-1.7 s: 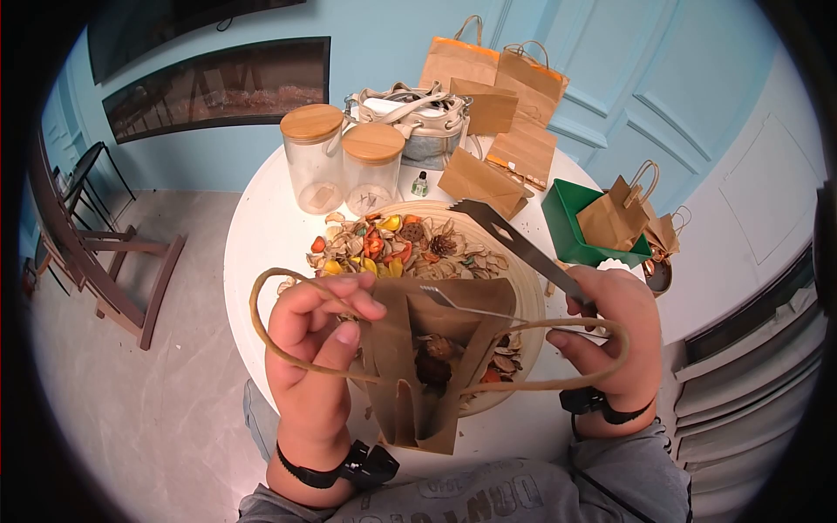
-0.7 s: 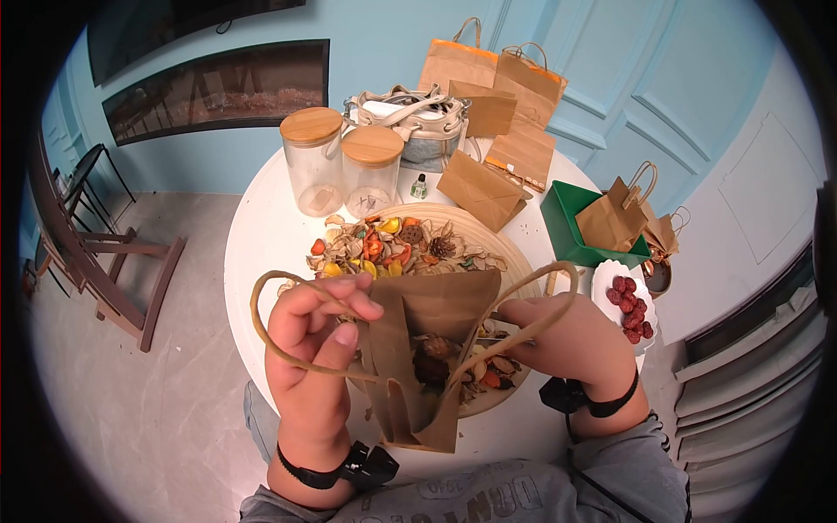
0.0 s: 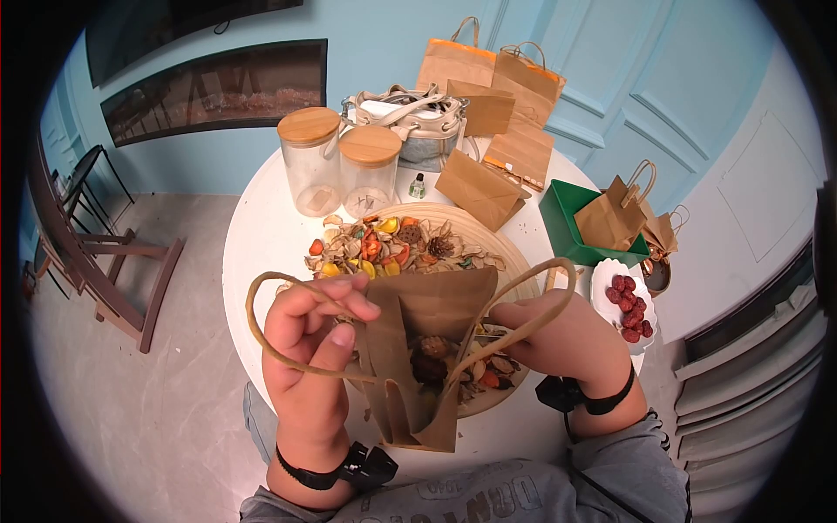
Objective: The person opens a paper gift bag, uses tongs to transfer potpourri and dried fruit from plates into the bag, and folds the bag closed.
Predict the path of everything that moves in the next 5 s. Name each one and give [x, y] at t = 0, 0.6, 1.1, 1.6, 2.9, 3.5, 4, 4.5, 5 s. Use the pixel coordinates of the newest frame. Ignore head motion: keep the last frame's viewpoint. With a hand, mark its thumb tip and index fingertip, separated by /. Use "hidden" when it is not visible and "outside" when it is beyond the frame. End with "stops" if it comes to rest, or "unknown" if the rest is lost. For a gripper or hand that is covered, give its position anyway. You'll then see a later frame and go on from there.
open brown paper gift bag: [424, 354] [425, 354] [422, 353] [420, 351] hidden [413, 349] [409, 348] [405, 348] [401, 348]

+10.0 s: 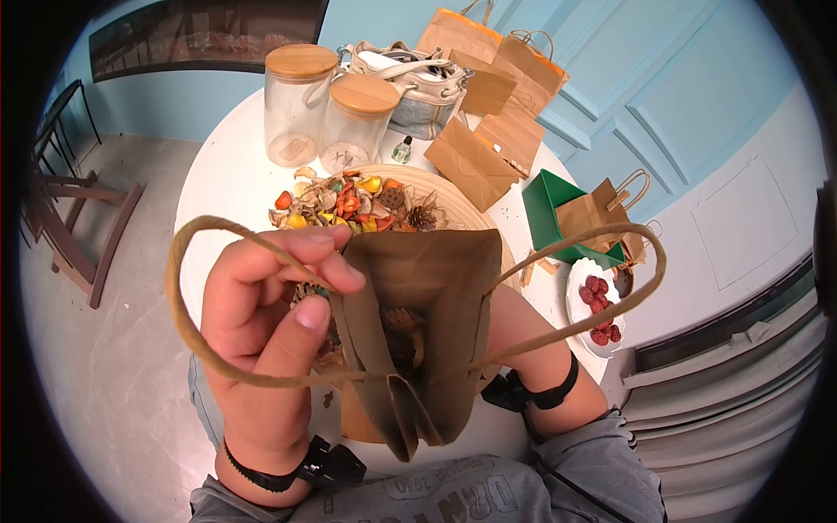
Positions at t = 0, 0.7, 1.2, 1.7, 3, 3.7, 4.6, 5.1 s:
open brown paper gift bag: [412, 336] [411, 335] [410, 334] [408, 333] [380, 337] [402, 332] [411, 330] [411, 331]
right hand: [424, 308]/[416, 273] [415, 298]/[406, 257] [411, 289]/[399, 246] [404, 276]/[392, 230] [408, 338]/[387, 287] [404, 284]/[394, 252] [430, 317]/[421, 300] [428, 318]/[419, 301]

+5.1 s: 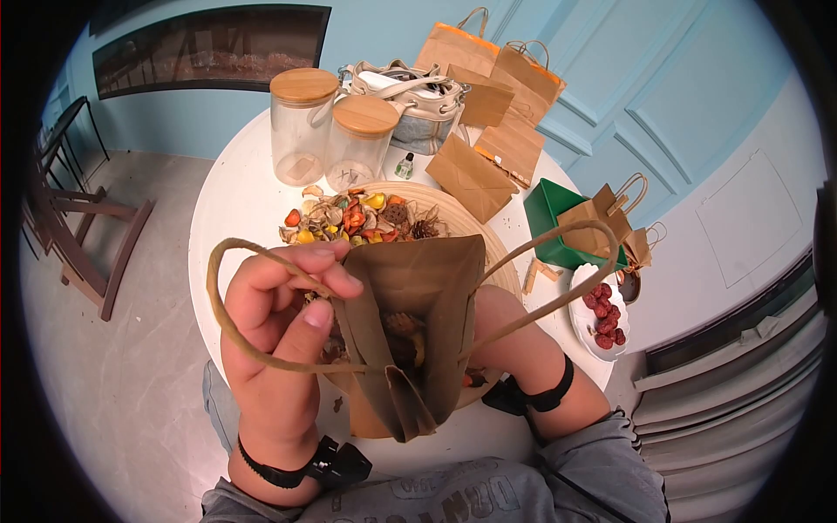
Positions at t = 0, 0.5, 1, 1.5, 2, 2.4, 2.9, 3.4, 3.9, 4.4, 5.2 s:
open brown paper gift bag: [407, 333] [406, 333] [406, 332] [406, 331] [403, 331] [403, 330] [395, 330] [387, 330] [386, 331] [385, 332] [373, 332]
right hand: [431, 326]/[423, 310] [432, 325]/[426, 306] [431, 326]/[432, 305] [431, 325]/[429, 301] [431, 327]/[431, 300] [432, 327]/[423, 293] [418, 315]/[410, 286] [430, 335]/[422, 310] [437, 346]/[430, 323] [438, 344]/[432, 320] [446, 351]/[443, 326]

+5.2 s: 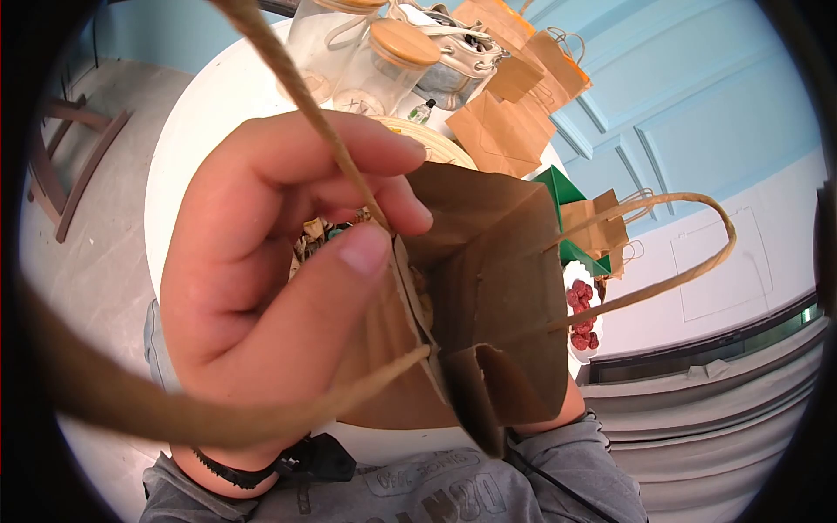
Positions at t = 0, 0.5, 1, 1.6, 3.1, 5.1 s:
open brown paper gift bag: [458, 301] [468, 299] [485, 301] [503, 298] [494, 300] [483, 298]
left hand: [359, 242]/[376, 138] [357, 245]/[373, 139] [363, 249]/[371, 142] [377, 255]/[383, 150] [376, 245]/[379, 151] [332, 259]/[354, 120]
right hand: [441, 327]/[441, 297] [448, 325]/[450, 295] [432, 305]/[440, 272] [422, 287]/[431, 261] [432, 323]/[439, 279] unknown

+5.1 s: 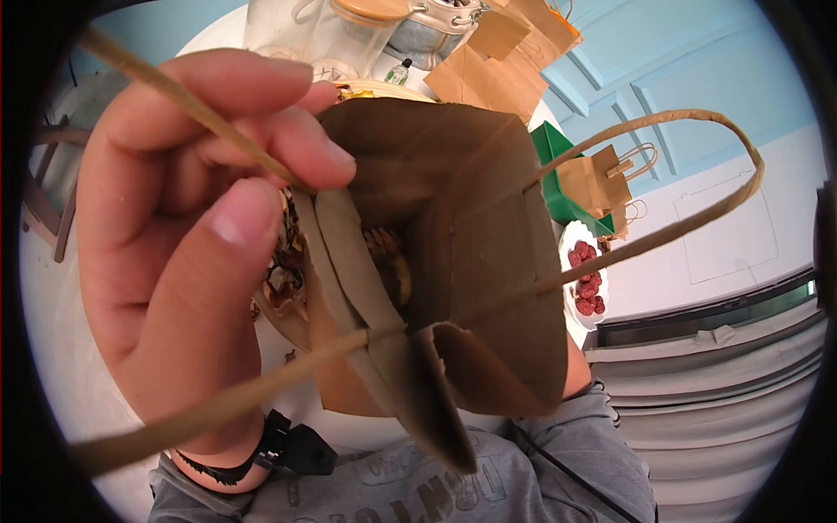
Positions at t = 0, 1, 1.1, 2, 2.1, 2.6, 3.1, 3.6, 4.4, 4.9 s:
open brown paper gift bag: [432, 268] [442, 263] [442, 264] [437, 266] [436, 266] [433, 267] [419, 266] [405, 265] [393, 267] [389, 272]
left hand: [223, 233]/[253, 69] [243, 215]/[264, 72] unknown

